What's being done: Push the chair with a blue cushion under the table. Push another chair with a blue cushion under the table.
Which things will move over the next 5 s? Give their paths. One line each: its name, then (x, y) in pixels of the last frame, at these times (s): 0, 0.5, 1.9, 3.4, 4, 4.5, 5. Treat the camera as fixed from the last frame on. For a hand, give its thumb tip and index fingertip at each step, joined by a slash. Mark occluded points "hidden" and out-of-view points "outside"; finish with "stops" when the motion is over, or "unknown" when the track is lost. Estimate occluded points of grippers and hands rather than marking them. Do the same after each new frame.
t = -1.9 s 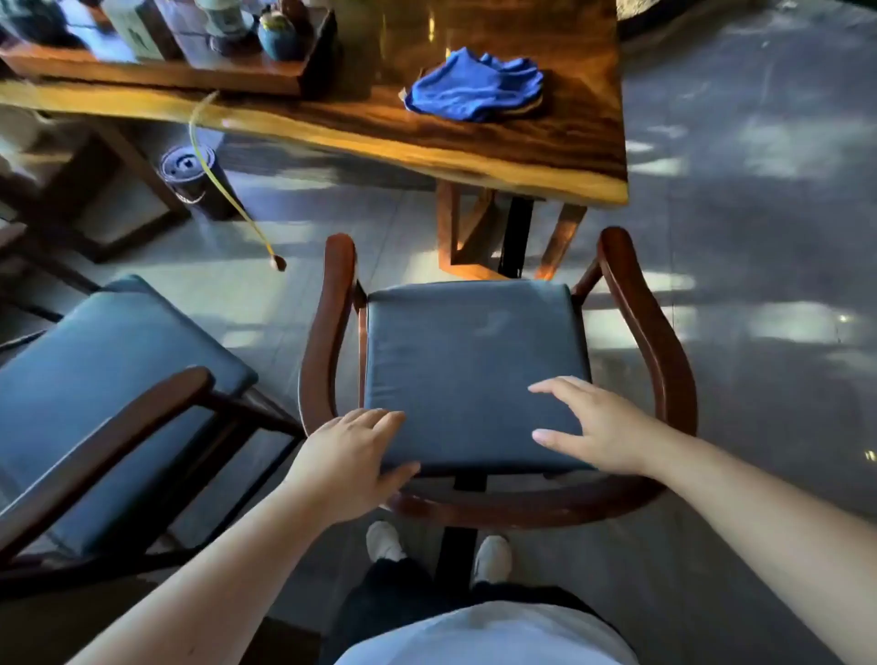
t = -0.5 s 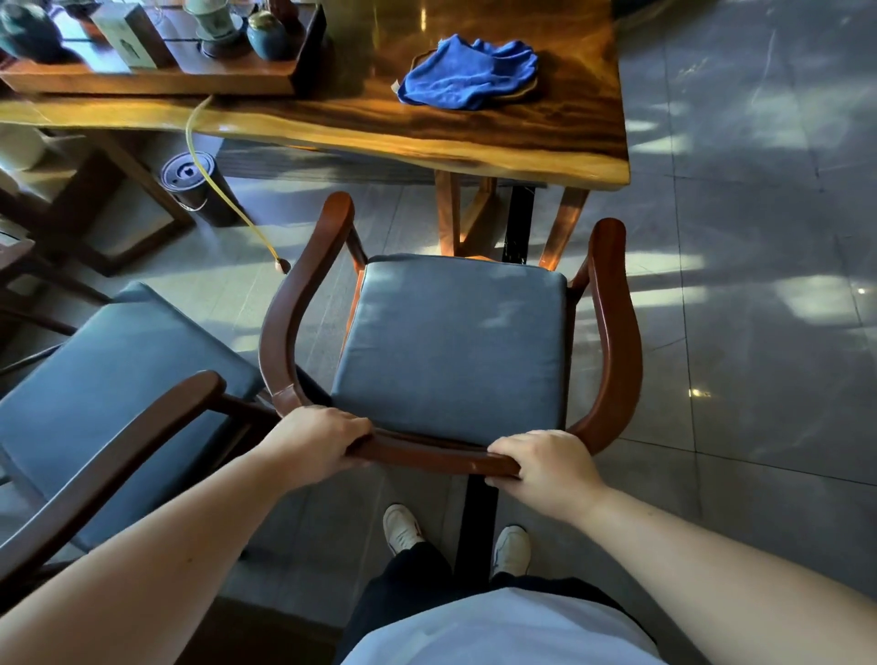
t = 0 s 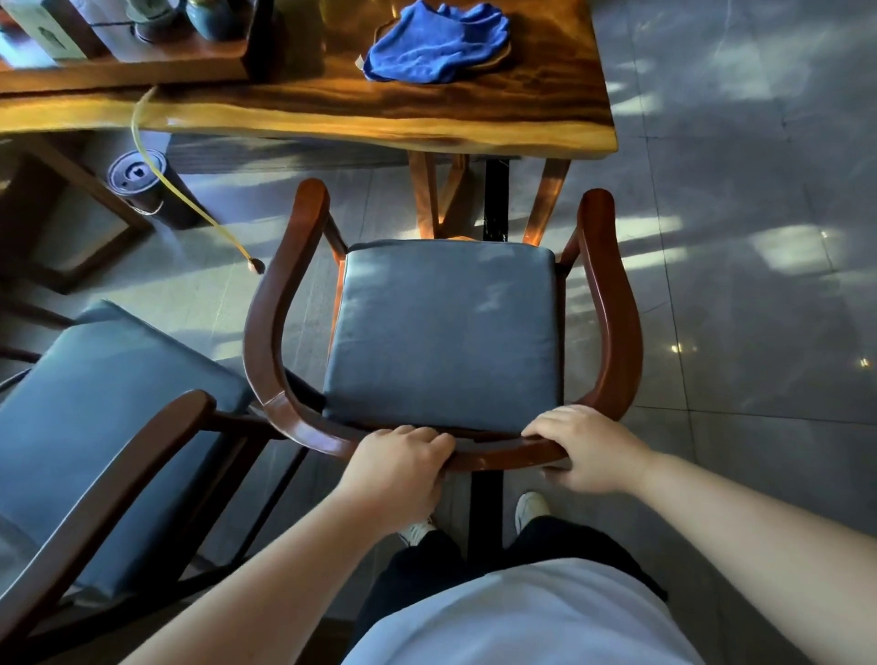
wooden armchair with blue cushion: (445, 340) (465, 336) (482, 313) (428, 288) (332, 307) stops
left hand: (434, 484)/(436, 465) (498, 486)/(495, 473) (450, 428)/(445, 410) (369, 386)/(371, 341) (174, 418)/(140, 386) (66, 508)/(9, 489) (1, 608)/outside
right hand: (543, 472)/(525, 442) (603, 434)/(595, 418) (566, 414)/(540, 396) (452, 392)/(456, 335) (253, 393)/(229, 350) (123, 468)/(65, 439) (63, 560)/(17, 527)

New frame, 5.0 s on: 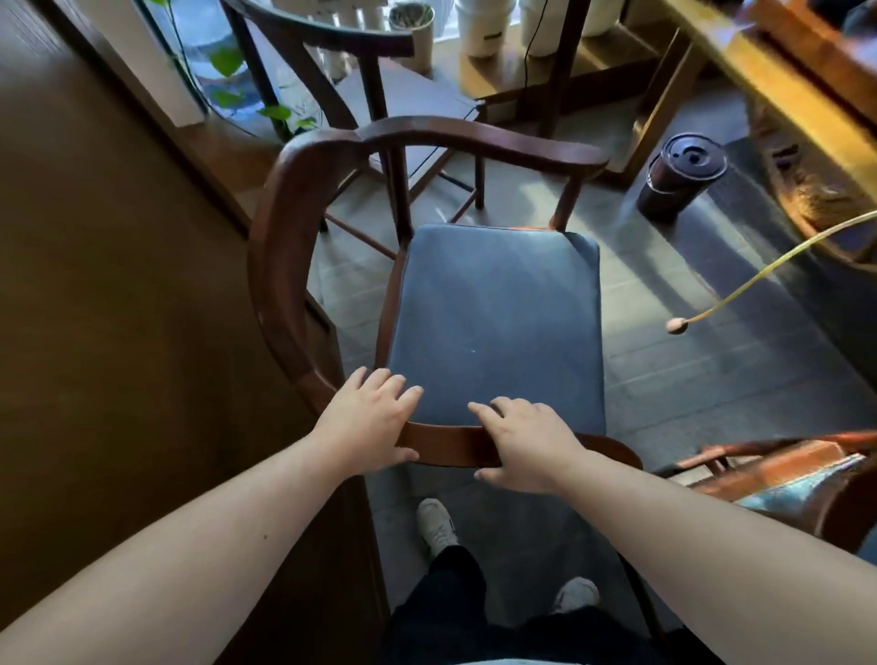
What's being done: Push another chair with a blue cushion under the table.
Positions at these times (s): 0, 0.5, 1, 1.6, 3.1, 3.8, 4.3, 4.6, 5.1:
wooden armchair with blue cushion: (493, 332) (491, 331) (516, 327) (553, 326) (583, 316) (607, 297) (610, 296) (615, 295) (654, 276)
left hand: (423, 447)/(424, 378) (369, 451)/(378, 418) (450, 466)/(451, 437) (564, 491)/(558, 458) (461, 348)/(469, 342) (503, 287)/(511, 284) (485, 263)/(489, 262) (480, 261)/(487, 257) (541, 232)/(546, 214)
right hand: (471, 468)/(470, 396) (440, 469)/(442, 429) (519, 473)/(515, 439) (636, 480)/(616, 446) (535, 453)/(541, 439) (513, 328)/(523, 310) (499, 329)/(519, 321) (503, 335)/(520, 316) (573, 270)/(584, 275)

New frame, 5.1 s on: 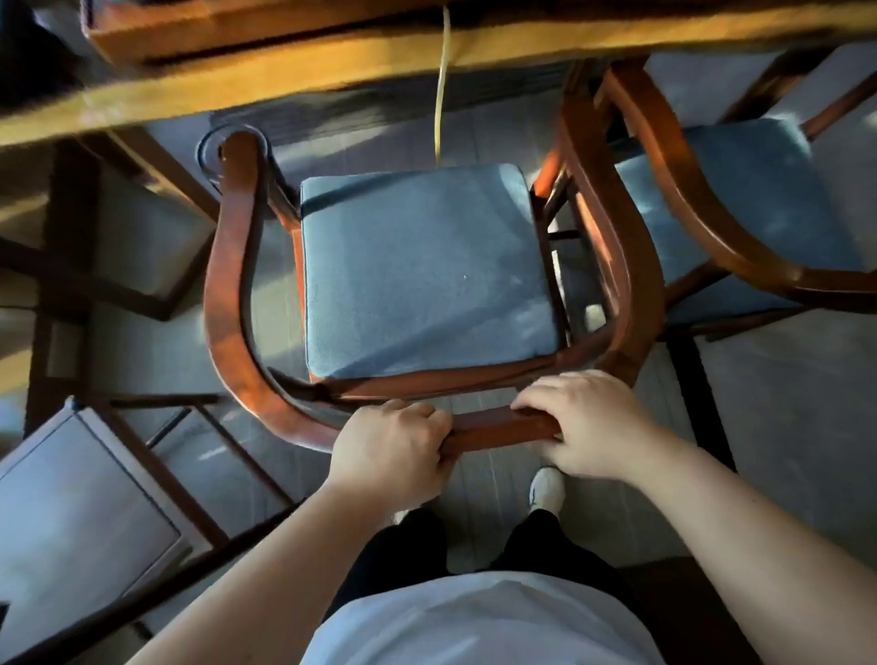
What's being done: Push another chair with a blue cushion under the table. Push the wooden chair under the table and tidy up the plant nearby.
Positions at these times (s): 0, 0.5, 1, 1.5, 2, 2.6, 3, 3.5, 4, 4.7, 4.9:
wooden armchair with blue cushion: (428, 274) (425, 249) (436, 238) (438, 244) (445, 259) (448, 265) (453, 262) (452, 259) (325, 318) stops
left hand: (448, 454)/(426, 445) (408, 395)/(382, 377) (464, 363)/(434, 343) (455, 377)/(422, 361) (458, 403)/(421, 394) (486, 416)/(445, 402) (489, 418)/(454, 400) (464, 418)/(450, 366) (384, 461)/(339, 397) outside outside
right hand: (530, 439)/(514, 410) (470, 396)/(494, 369) (527, 342)/(540, 312) (525, 364)/(546, 338) (533, 395)/(558, 374) (556, 398)/(576, 377) (565, 393)/(584, 371) (540, 417)/(519, 350) (447, 442)/(409, 377) (151, 633)/(133, 565) outside/(48, 611)

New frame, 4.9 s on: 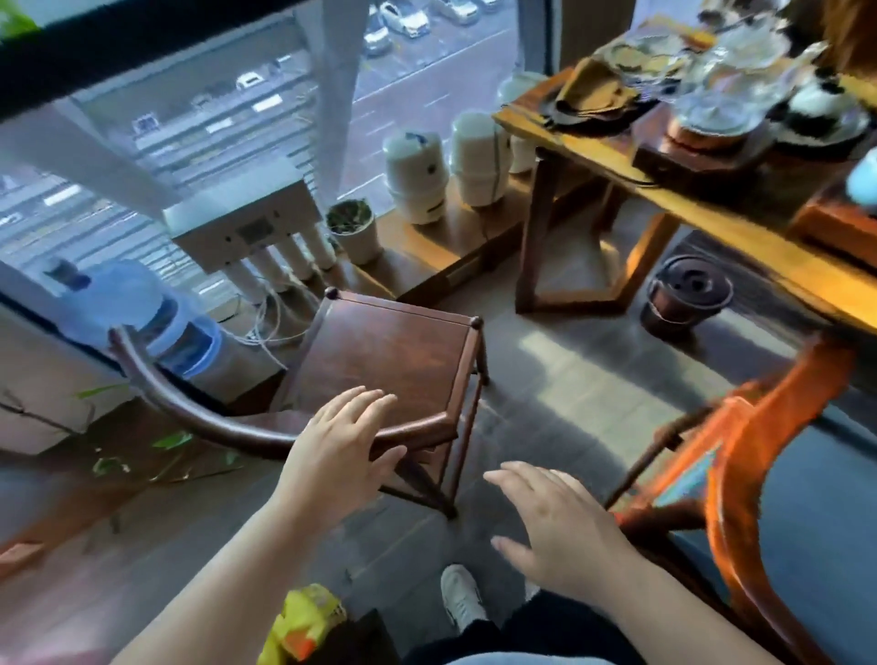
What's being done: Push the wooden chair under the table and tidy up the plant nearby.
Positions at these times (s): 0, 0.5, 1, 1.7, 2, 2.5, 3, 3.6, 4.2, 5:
wooden chair with bare seat: (384, 370) (379, 369) (384, 373) (388, 376) (419, 369) (465, 366) (511, 376) (508, 370) (506, 368) (548, 370)
left hand: (400, 447)/(389, 400) (296, 455)/(282, 403) (191, 431)/(217, 406) (195, 419)/(202, 414) (237, 403)/(247, 402) (303, 393)/(315, 390) (367, 367)/(377, 365) (374, 363)/(388, 361) (362, 322)/(377, 328) (427, 330)/(440, 329)
right hand: (493, 544)/(490, 480) (376, 463)/(377, 421) (299, 470)/(313, 443) (306, 472)/(322, 473) (349, 466)/(366, 470) (426, 460)/(440, 466) (467, 458)/(484, 465) (464, 450)/(481, 446) (415, 421)/(430, 419) (500, 423)/(520, 415)

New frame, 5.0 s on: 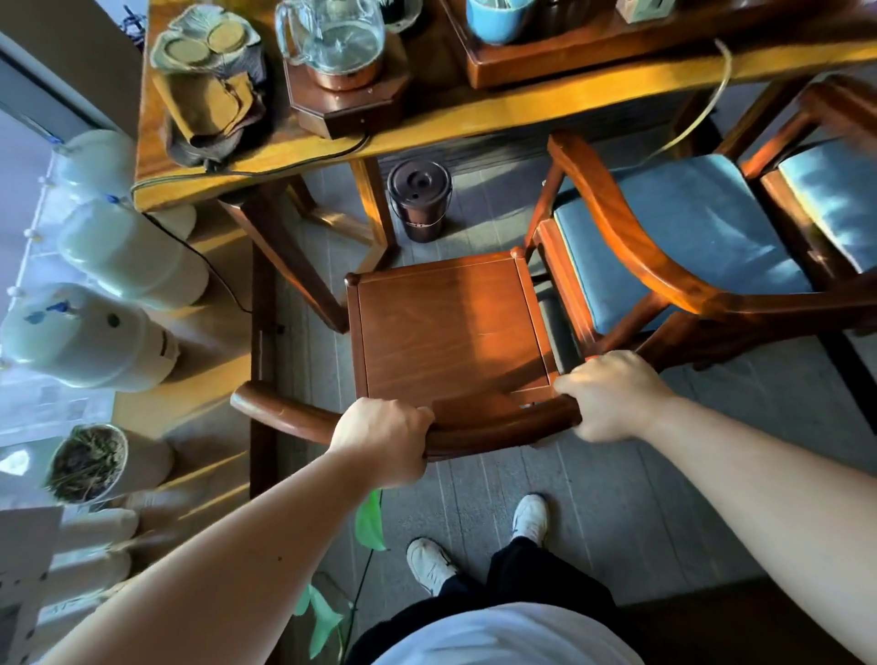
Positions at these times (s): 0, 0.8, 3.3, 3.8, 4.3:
wooden chair with bare seat: (449, 340) (468, 280) hidden hidden (440, 294)
left hand: (416, 445)/(419, 428) (416, 372)/(425, 363) unknown
right hand: (567, 420)/(558, 396) (563, 347)/(560, 334) unknown

